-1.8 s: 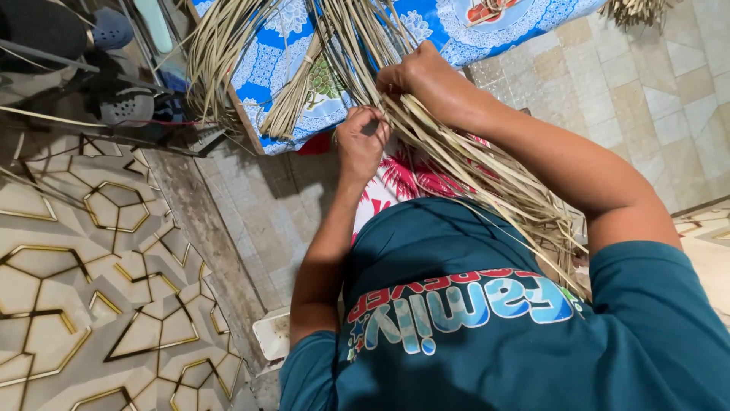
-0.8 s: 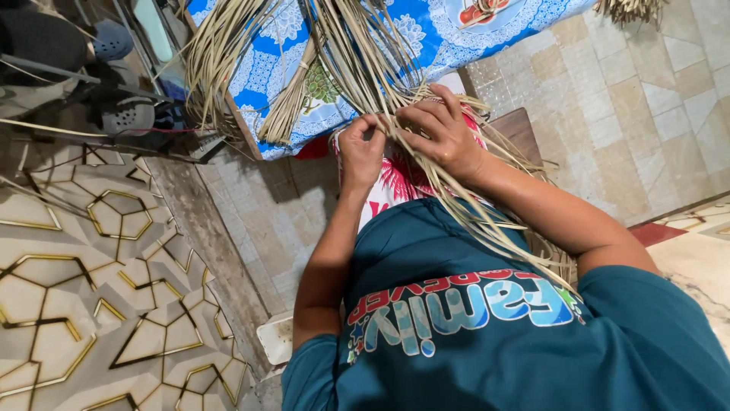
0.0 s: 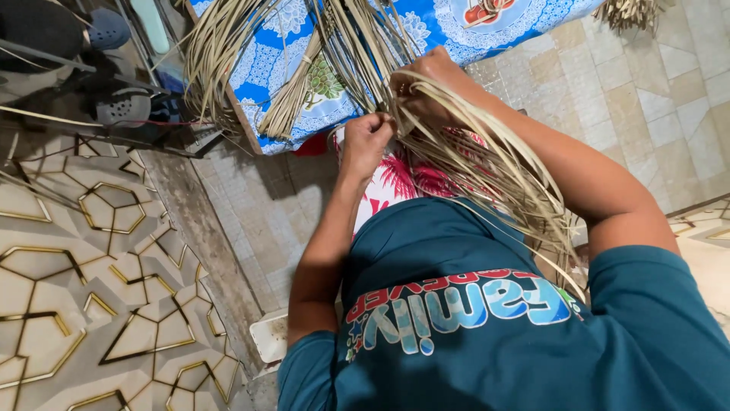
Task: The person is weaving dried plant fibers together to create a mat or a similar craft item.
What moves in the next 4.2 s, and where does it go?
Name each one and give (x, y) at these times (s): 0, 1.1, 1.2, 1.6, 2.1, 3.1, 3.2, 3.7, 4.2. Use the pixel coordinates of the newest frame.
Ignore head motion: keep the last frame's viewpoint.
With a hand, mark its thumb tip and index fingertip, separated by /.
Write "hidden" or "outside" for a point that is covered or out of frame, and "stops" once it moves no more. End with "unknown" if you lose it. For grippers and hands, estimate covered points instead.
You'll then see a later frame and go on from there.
left hand: (394, 124)/(396, 135) (391, 129)/(388, 141) (394, 128)/(386, 143) (383, 131)/(378, 140) (396, 123)/(400, 124) (394, 128)/(402, 120) (397, 127)/(402, 122) (395, 129)/(400, 117) (395, 132)/(395, 139)
right hand: (396, 93)/(402, 102) (395, 112)/(398, 107) (419, 99)/(410, 111) (406, 130)/(405, 124) (411, 112)/(413, 112) (417, 103)/(417, 101) (417, 103)/(417, 101) (429, 104)/(437, 98) (419, 122)/(409, 111)

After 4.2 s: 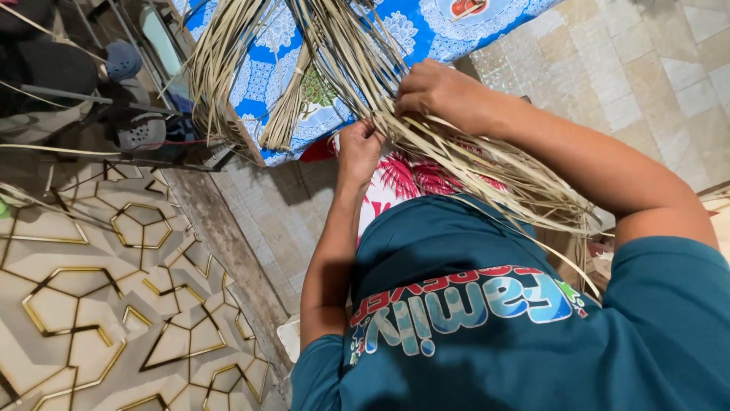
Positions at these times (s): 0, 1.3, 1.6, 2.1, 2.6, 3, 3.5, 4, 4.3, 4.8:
left hand: (387, 132)/(387, 139) (383, 120)/(388, 118) (390, 122)/(396, 129) (387, 123)/(392, 126) (380, 127)/(386, 120) (378, 132)/(386, 120) (386, 133)/(388, 120) (370, 149)/(373, 151) (387, 123)/(391, 123) (392, 126)/(391, 127)
right hand: (409, 121)/(398, 110) (386, 109)/(399, 120) (400, 132)/(403, 128) (409, 134)/(400, 134) (374, 111)/(402, 114) (396, 112)/(391, 116) (402, 105)/(386, 117) (396, 110)/(394, 119) (390, 135)/(394, 130) (405, 130)/(396, 128)

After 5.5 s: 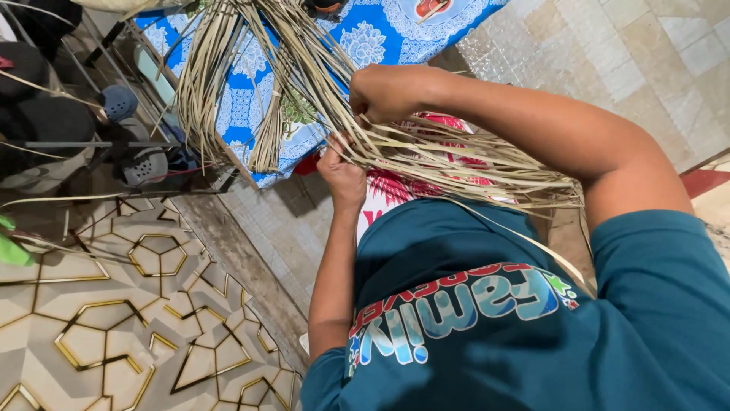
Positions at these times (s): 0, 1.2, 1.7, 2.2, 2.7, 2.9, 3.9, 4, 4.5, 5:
left hand: (360, 140)/(361, 130) (367, 136)/(372, 137) (381, 131)/(377, 139) (374, 142)/(368, 141) (371, 130)/(361, 122) (368, 126)/(357, 116) (368, 118)/(360, 111) (369, 119)/(358, 110) (336, 124)/(341, 107) (347, 122)/(349, 102)
right hand: (374, 115)/(367, 127) (376, 114)/(375, 118) (376, 134)/(377, 134) (356, 122)/(368, 116) (379, 138)/(363, 129) (381, 150)/(364, 135) (358, 188)/(349, 171) (365, 197)/(359, 188) (546, 154)/(533, 142) unknown

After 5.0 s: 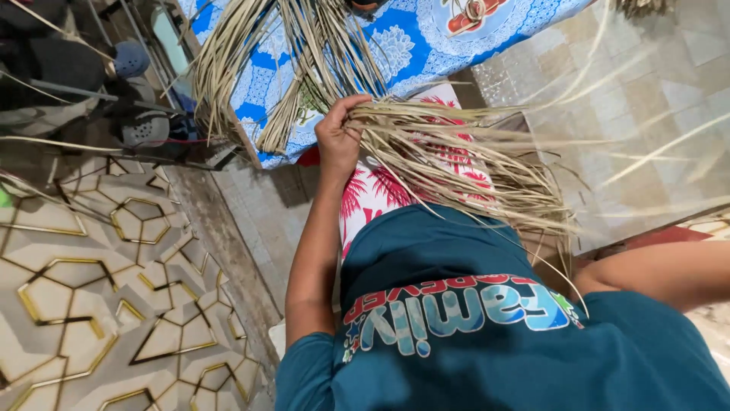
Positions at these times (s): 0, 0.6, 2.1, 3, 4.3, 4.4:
left hand: (360, 115)/(367, 96) (364, 117)/(365, 106) (341, 143)/(345, 133) (352, 139)/(350, 131) (356, 127)/(353, 120) (358, 126)/(352, 117)

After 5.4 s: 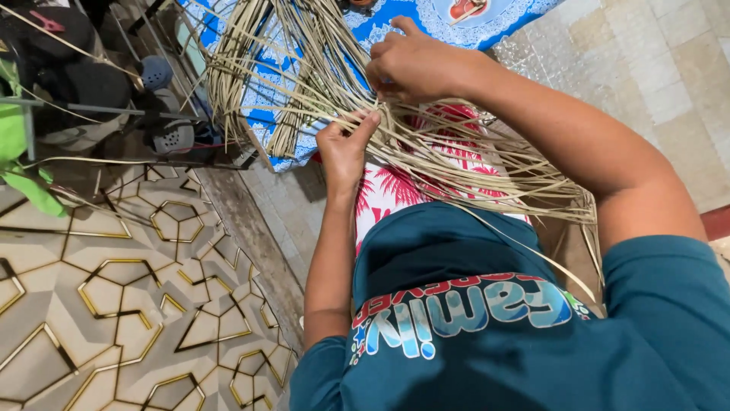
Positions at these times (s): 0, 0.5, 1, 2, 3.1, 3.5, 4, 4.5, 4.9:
left hand: (377, 115)/(375, 115) (369, 109)/(366, 105) (355, 105)/(347, 141) (363, 102)/(345, 140) (351, 97)/(353, 112) (352, 94)/(353, 106) (357, 102)/(360, 107) (362, 108)/(363, 118) (363, 108)/(366, 114)
right hand: (383, 95)/(387, 93) (384, 77)/(380, 80) (392, 66)/(384, 72) (399, 65)/(398, 68) (365, 178)/(370, 176) (372, 175)/(381, 177) (400, 111)/(392, 97) (377, 105)/(381, 99) (374, 104)/(380, 98)

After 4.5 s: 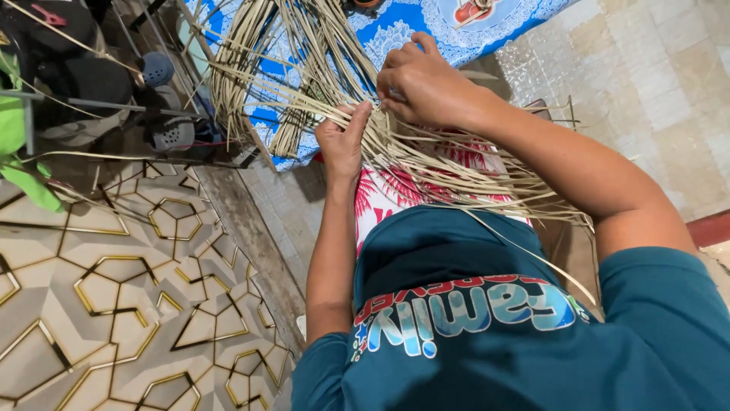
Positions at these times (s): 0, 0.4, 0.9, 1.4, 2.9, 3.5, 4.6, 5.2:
left hand: (366, 106)/(367, 116) (368, 106)/(370, 112) (366, 105)/(369, 113) (367, 107)/(369, 123) (366, 110)/(364, 113) (364, 116)/(364, 119) (372, 107)/(329, 83) (353, 102)/(338, 80)
right hand: (381, 103)/(386, 98) (379, 102)/(384, 97) (388, 108)/(394, 106) (387, 143)/(387, 139) (388, 117)/(386, 124) (390, 122)/(387, 122) (386, 160)/(406, 151) (390, 165)/(388, 139)

